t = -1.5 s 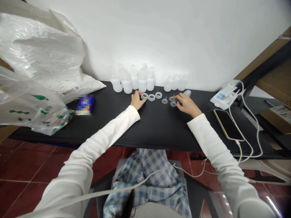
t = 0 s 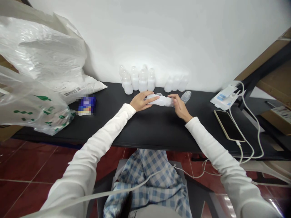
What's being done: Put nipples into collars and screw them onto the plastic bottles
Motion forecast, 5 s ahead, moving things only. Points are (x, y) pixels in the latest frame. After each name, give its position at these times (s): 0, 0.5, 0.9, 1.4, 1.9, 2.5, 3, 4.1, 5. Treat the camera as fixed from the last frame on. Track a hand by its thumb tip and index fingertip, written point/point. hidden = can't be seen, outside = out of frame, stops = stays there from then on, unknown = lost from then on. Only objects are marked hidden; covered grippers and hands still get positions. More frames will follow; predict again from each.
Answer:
frosted plastic bottle: (156, 100) (154, 101) (151, 100) (151, 98) (147, 80) (167, 86) (173, 87) stops
white collar ring: (167, 102) (165, 103) (163, 101) (163, 100) (183, 95) (192, 90) (189, 90) (169, 103) (164, 99)
clear silicone nipple: (172, 102) (171, 104) (170, 102) (170, 101) (185, 96) (193, 91) (190, 92) (175, 102) (169, 100)
clear dome cap: (173, 102) (172, 105) (171, 102) (171, 101) (185, 96) (193, 91) (191, 92) (176, 102) (172, 101)
left hand: (152, 104)/(155, 98) (149, 99)/(151, 95) (145, 92)/(148, 97) (145, 94)/(146, 93) (151, 86)/(145, 80) (167, 92)/(165, 84) (167, 91)/(168, 88) (168, 104)/(166, 105) (162, 101)/(160, 100)
right hand: (173, 99)/(169, 97) (166, 104)/(167, 101) (167, 104)/(165, 103) (166, 104)/(166, 98) (181, 95)/(182, 92) (187, 92)/(191, 87) (184, 92)/(190, 87) (170, 99)/(174, 102) (167, 105)/(165, 98)

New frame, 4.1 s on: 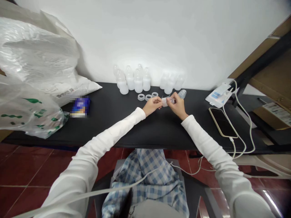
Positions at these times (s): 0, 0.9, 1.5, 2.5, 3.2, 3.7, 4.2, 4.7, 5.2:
frosted plastic bottle: (123, 86) (123, 86) (123, 86) (123, 86) (123, 86) (123, 86) (123, 86) (123, 85) (141, 96)
white collar ring: (165, 102) (159, 99) (147, 98) (148, 99) (154, 99) (146, 98) (137, 103) stops
white collar ring: (121, 78) (121, 78) (121, 78) (121, 78) (121, 78) (121, 78) (121, 78) (121, 78) (153, 94)
clear silicone nipple: (170, 101) (164, 100) (148, 98) (153, 100) (159, 100) (158, 104) (162, 105) stops
clear silicone nipple: (120, 73) (120, 73) (120, 73) (120, 73) (120, 73) (120, 73) (120, 73) (120, 73) (158, 94)
clear dome cap: (171, 101) (167, 100) (185, 88) (181, 92) stops
clear dome cap: (120, 72) (120, 72) (120, 72) (120, 72) (120, 72) (120, 72) (120, 72) (120, 72) (159, 94)
left hand: (164, 103)/(161, 104) (158, 100)/(155, 100) (147, 94)/(144, 99) (148, 96)/(146, 100) (157, 102)/(154, 98) (148, 92)/(148, 97) (140, 105)/(135, 102) (128, 92)/(118, 86) (139, 100)/(136, 90)
right hand: (165, 98)/(170, 101) (163, 105)/(161, 97) (181, 94)/(178, 87) (179, 92)/(182, 81) (158, 103)/(158, 98) (158, 106)/(156, 104) (164, 106)/(160, 104) (164, 103)/(160, 101) (168, 99)/(165, 91)

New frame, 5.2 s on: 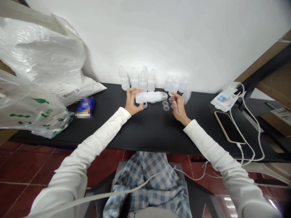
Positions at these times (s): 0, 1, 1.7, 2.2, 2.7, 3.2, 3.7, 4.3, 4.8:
frosted plastic bottle: (146, 97) (152, 102) (151, 100) (144, 80) (165, 84) (170, 87) stops
white collar ring: (158, 96) (164, 103) (164, 102) (183, 97) (189, 95) (189, 94) (184, 99) (172, 106) (168, 103)
clear silicone nipple: (164, 96) (170, 104) (170, 103) (184, 99) (190, 96) (190, 95) (186, 100) (177, 106) (173, 104)
clear dome cap: (165, 96) (171, 104) (172, 104) (184, 99) (190, 96) (190, 95) (186, 100) (179, 105) (175, 104)
left hand: (144, 102)/(140, 91) (144, 93)/(141, 101) (145, 96)/(142, 98) (137, 82)/(137, 84) (165, 92)/(162, 82) (168, 96)/(165, 88) (171, 96)/(171, 98) (170, 108)/(167, 108) (165, 104)/(161, 106)
right hand: (173, 101)/(169, 94) (167, 105)/(165, 105) (164, 107)/(166, 99) (178, 97)/(179, 93) (184, 93)/(186, 89) (184, 93)/(187, 88) (178, 97)/(179, 94) (174, 99)/(175, 104) (165, 104)/(168, 100)

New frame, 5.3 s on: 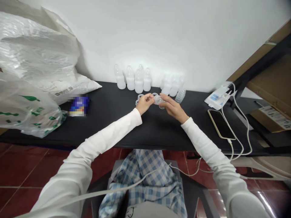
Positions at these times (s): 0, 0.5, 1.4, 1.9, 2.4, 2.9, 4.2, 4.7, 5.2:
white collar ring: (148, 98) (148, 98) (148, 98) (148, 98) (148, 98) (148, 98) (143, 101) (127, 99) (127, 101)
white collar ring: (155, 95) (155, 95) (155, 95) (155, 95) (155, 95) (155, 95) (145, 96) (129, 96) (128, 95)
white collar ring: (158, 100) (142, 96) (138, 93) (139, 93) (150, 104) (140, 100) (128, 100) (111, 100) (112, 100)
clear silicone nipple: (162, 101) (143, 96) (139, 92) (140, 91) (153, 104) (157, 103) (175, 105) stops
clear dome cap: (164, 102) (167, 100) (195, 93) (187, 100) stops
left hand: (155, 100)/(152, 101) (144, 89)/(140, 97) (135, 83)/(139, 90) (138, 85)/(142, 89) (154, 102)/(154, 101) (142, 88)/(143, 99) (147, 102)/(148, 97) (133, 97)/(131, 92) (125, 81)/(116, 71)
right hand: (162, 106)/(158, 106) (165, 109)/(163, 111) (192, 91)/(196, 89) (192, 94)/(193, 90) (153, 106)/(152, 102) (159, 107)/(155, 105) (175, 98)/(177, 100) (175, 98)/(177, 100) (178, 94)/(179, 98)

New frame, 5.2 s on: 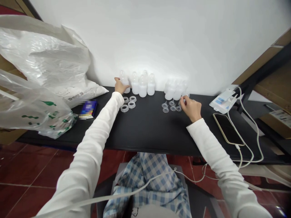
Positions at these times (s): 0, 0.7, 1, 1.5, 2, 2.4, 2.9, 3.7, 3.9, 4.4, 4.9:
frosted plastic bottle: (126, 85) (163, 107) (161, 110) (156, 105) (154, 97) (163, 90) (165, 86) stops
white collar ring: (124, 78) (172, 107) (171, 110) (166, 104) (180, 98) (189, 98) (188, 99) (171, 105) (168, 106) (165, 104) (165, 102)
clear silicone nipple: (122, 73) (140, 84) (150, 91) (171, 104) (183, 100) (191, 99) (189, 100) (177, 105) (174, 105) (170, 105) (170, 104)
clear dome cap: (122, 73) (177, 107) (175, 111) (172, 104) (183, 100) (192, 99) (189, 100) (177, 105) (175, 105) (171, 105) (172, 105)
left hand: (130, 85)/(122, 77) (164, 110)/(166, 101) (165, 116)/(163, 108) (160, 109)/(159, 102) (156, 98)/(154, 95) (166, 93)/(161, 91) (167, 94)/(167, 92) (169, 109)/(167, 108) (167, 108)/(164, 109) (164, 107)/(160, 107) (160, 107)/(159, 106)
right hand: (181, 98)/(182, 102) (175, 100)/(172, 105) (174, 106)/(170, 107) (166, 108)/(167, 98) (179, 101)/(174, 99) (183, 97)/(190, 92) (182, 98)/(187, 94) (172, 101)/(175, 106) (169, 103)/(174, 106) (164, 107)/(167, 101) (165, 108)/(165, 101)

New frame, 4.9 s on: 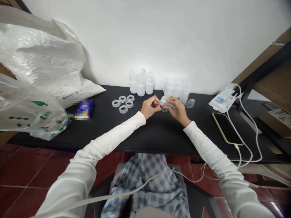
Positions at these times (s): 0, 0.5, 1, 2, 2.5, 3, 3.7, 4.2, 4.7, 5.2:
white collar ring: (164, 102) (163, 103) (165, 105) (161, 104) (157, 106) (161, 102) (152, 103) (153, 101) (159, 104) (158, 106)
clear silicone nipple: (169, 104) (169, 104) (170, 105) (165, 106) (166, 105) (166, 104) (154, 103) (158, 101) (163, 105) (161, 108)
clear dome cap: (170, 104) (170, 105) (172, 105) (166, 106) (163, 107) (168, 106) (199, 91) (192, 101) stops
left hand: (159, 107)/(158, 105) (159, 106)/(159, 106) (161, 108)/(162, 108) (158, 105)/(154, 106) (159, 99)/(152, 106) (160, 101)/(155, 105) (152, 95)/(150, 102) (154, 95)/(150, 101) (161, 103)/(159, 100) (161, 101)/(158, 104)
right hand: (164, 107)/(164, 101) (164, 106)/(167, 100) (168, 101)/(170, 105) (163, 110)/(161, 103) (162, 112)/(159, 112) (162, 109)/(163, 99) (192, 93)/(202, 84) (192, 98)/(197, 94) (160, 109)/(159, 103) (160, 110)/(159, 110)

